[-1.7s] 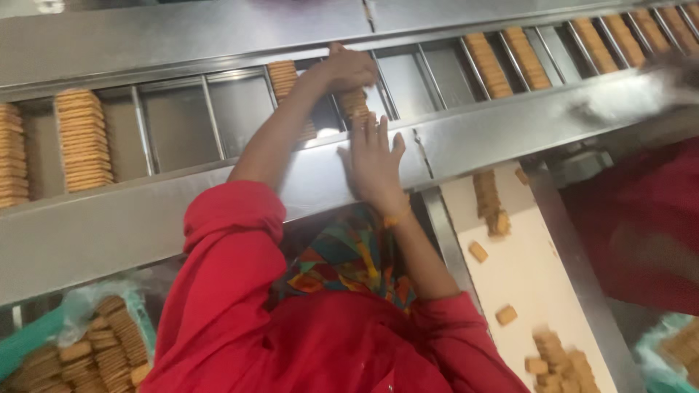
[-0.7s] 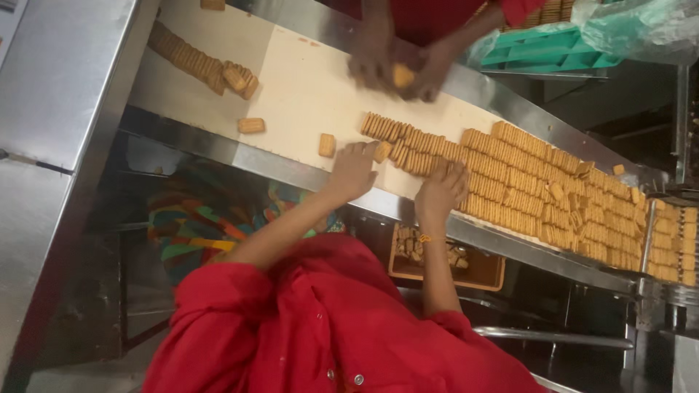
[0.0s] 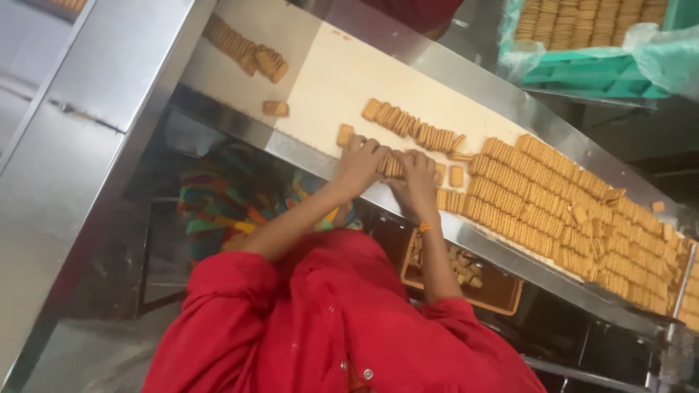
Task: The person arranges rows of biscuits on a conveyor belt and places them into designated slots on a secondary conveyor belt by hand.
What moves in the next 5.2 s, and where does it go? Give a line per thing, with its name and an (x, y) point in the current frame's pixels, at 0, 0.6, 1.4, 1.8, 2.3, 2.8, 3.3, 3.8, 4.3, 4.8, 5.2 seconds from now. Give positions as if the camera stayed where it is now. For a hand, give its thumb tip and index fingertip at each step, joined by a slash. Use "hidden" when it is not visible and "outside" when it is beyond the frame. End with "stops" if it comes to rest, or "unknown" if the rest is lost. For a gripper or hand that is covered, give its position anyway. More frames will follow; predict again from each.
stack of biscuits: (393, 165) (197, 148) (51, 162) outside hidden hidden hidden hidden hidden hidden hidden
stack of biscuits: hidden hidden hidden hidden (426, 193) (448, 189) (442, 176) (381, 135) (369, 133) (332, 119) (125, 15)
left hand: (379, 178)/(387, 152) (234, 171)/(218, 122) (95, 175)/(59, 139) outside/(21, 92) (245, 145)/(246, 124) (415, 198)/(428, 171) (423, 186)/(432, 161) (380, 148)/(388, 130) (403, 157)/(397, 135) (358, 130)/(361, 121) (171, 27)/outside
right hand: (385, 185)/(397, 154) (350, 144)/(352, 145) (94, 167)/(60, 126) (64, 185)/(42, 134) (270, 202)/(258, 178) (470, 210)/(468, 196) (429, 191)/(451, 170) (416, 187)/(425, 165) (411, 193)/(421, 172) (393, 192)/(412, 167) (299, 100)/(301, 59)

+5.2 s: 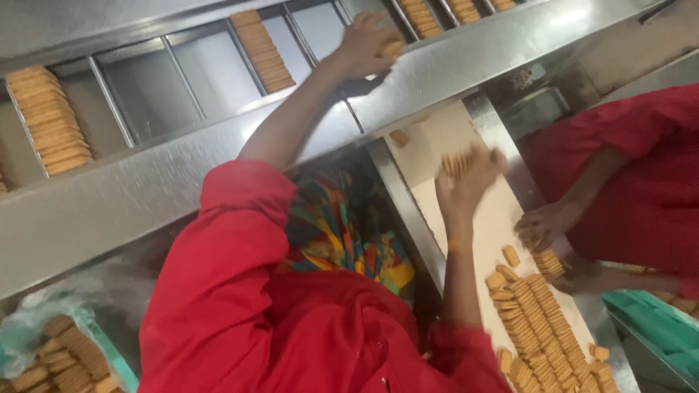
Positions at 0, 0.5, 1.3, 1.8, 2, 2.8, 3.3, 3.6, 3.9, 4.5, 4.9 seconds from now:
stack of biscuits: (391, 49) (347, 54) (334, 40) (322, 28) (316, 18) (311, 28) (315, 26) (319, 24) (323, 23) (320, 49) (334, 47)
left hand: (390, 67)/(398, 42) (343, 59)/(343, 3) (336, 22)/(338, 18) outside outside (288, 13)/outside outside outside (307, 4)/outside (332, 9)/outside outside
right hand: (445, 172)/(473, 147) (357, 85)/(346, 37) (347, 59)/(350, 44) (347, 42)/(345, 34) (347, 40)/(342, 34) (352, 55)/(343, 47) (355, 53)/(348, 42) (357, 53)/(351, 43) (353, 53)/(348, 45) (359, 63)/(344, 52) (362, 57)/(355, 42)

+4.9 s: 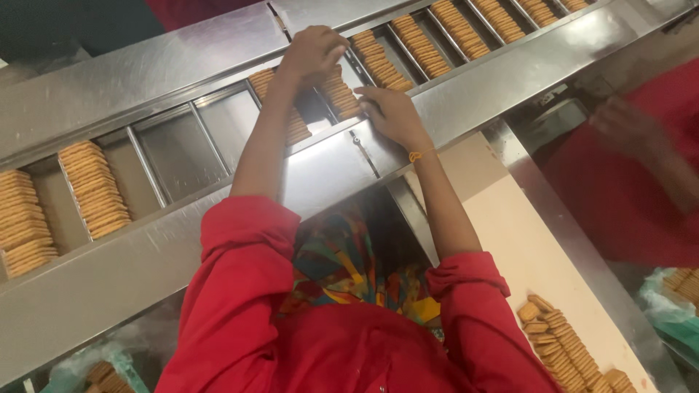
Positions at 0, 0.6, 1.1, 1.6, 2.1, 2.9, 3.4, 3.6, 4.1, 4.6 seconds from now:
stack of biscuits: (340, 94) (311, 76) hidden hidden hidden hidden hidden hidden hidden hidden
stack of biscuits: hidden hidden (545, 294) (541, 281) (532, 264) (516, 257) (486, 238) (486, 224) (352, 223) (271, 121)
left hand: (339, 49)/(341, 41) (349, 71)/(347, 65) (400, 113)/(413, 87) (491, 272)/(510, 250) (484, 264)/(509, 241) (479, 256)/(498, 239) (477, 237)/(481, 231) (475, 227)/(481, 219) (304, 211)/(318, 199) (267, 106)/(270, 74)
right hand: (367, 100)/(359, 88) (367, 105)/(355, 97) (410, 228)/(409, 215) (528, 308)/(552, 302) (524, 287)/(535, 280) (494, 271)/(513, 251) (475, 266)/(489, 251) (476, 276)/(493, 264) (360, 225)/(367, 192) (293, 150)/(276, 128)

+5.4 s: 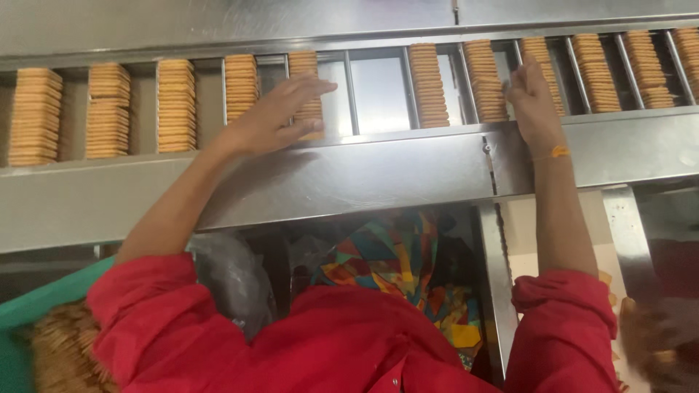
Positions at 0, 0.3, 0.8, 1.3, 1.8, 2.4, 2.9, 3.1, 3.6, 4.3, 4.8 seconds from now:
stack of biscuits: (307, 95) (338, 84) hidden hidden hidden hidden hidden hidden hidden hidden hidden
stack of biscuits: hidden hidden outside (564, 375) (566, 390) (546, 370) (530, 367) (522, 348) (357, 253) (335, 244) (313, 251)
left hand: (317, 130)/(332, 96) (340, 147)/(355, 126) (376, 106)/(374, 99) (487, 192)/(492, 189) (526, 345)/(559, 335) (520, 361)/(547, 342) (506, 357)/(537, 357) (501, 343)/(532, 341) (370, 266)/(378, 231) (359, 255)/(341, 214) (336, 274)/(316, 232)
right hand: (512, 93)/(528, 51) (482, 161)/(494, 128) (530, 313)/(550, 295) (532, 344)/(545, 337) outside outside/(562, 387) (517, 364)/(554, 367) (504, 362)/(540, 360) (466, 330)/(494, 321) (446, 300)/(466, 286) (324, 258)/(334, 219)

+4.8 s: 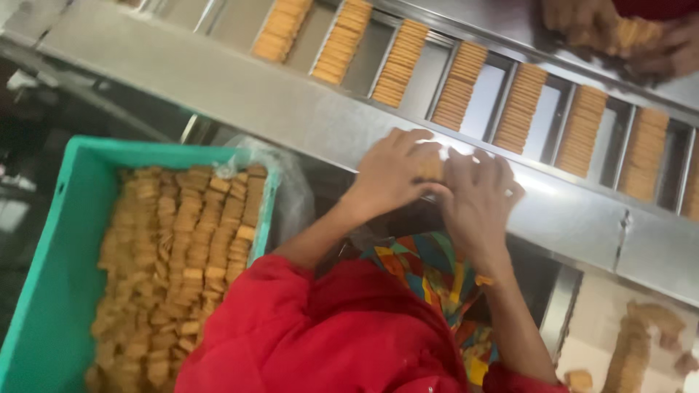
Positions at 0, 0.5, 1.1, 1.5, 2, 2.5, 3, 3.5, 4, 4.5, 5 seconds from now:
stack of biscuits: (433, 167) (341, 142) (306, 82) (379, 48) hidden hidden hidden hidden hidden hidden hidden
stack of biscuits: hidden hidden hidden hidden (665, 391) (617, 383) (596, 375) (570, 342) (437, 162) (457, 99) (564, 114)
left hand: (442, 198)/(440, 153) (315, 178)/(339, 146) (302, 108)/(302, 75) (341, 107)/(331, 52) (507, 230)/(533, 212) (584, 354)/(627, 350) (569, 388)/(602, 375) (538, 369)/(576, 358) (428, 179)/(444, 154) (432, 107)/(480, 79) (479, 231)/(522, 219)
right hand: (432, 183)/(456, 151) (337, 138)/(337, 107) (290, 44)/(289, 48) (485, 2)/outside (571, 273)/(601, 270) (570, 387)/outside outside outside (497, 204)/(504, 184) (465, 128)/(467, 99) (500, 265)/(520, 246)

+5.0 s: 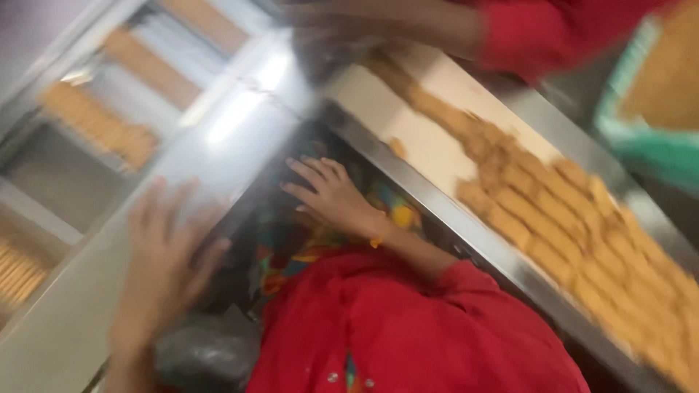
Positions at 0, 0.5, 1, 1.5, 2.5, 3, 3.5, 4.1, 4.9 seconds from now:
stack of biscuits: hidden (477, 186) (481, 193) (486, 199) (455, 170) (482, 170) (491, 192) (369, 209) (135, 95)
left hand: (227, 243)/(225, 202) (391, 151)/(402, 141) (461, 202)/(472, 165) (467, 207)/(483, 180) (443, 172)/(447, 144) (475, 188)/(482, 177) (504, 215)/(504, 184) (374, 224)/(371, 195) (148, 119)/(118, 85)
right hand: (299, 207)/(283, 185) (466, 197)/(477, 179) (489, 210)/(496, 198) (482, 212)/(507, 201) (452, 201)/(463, 179) (562, 225)/(588, 210) (555, 223)/(591, 215) (457, 208)/(479, 194) (140, 125)/(130, 76)

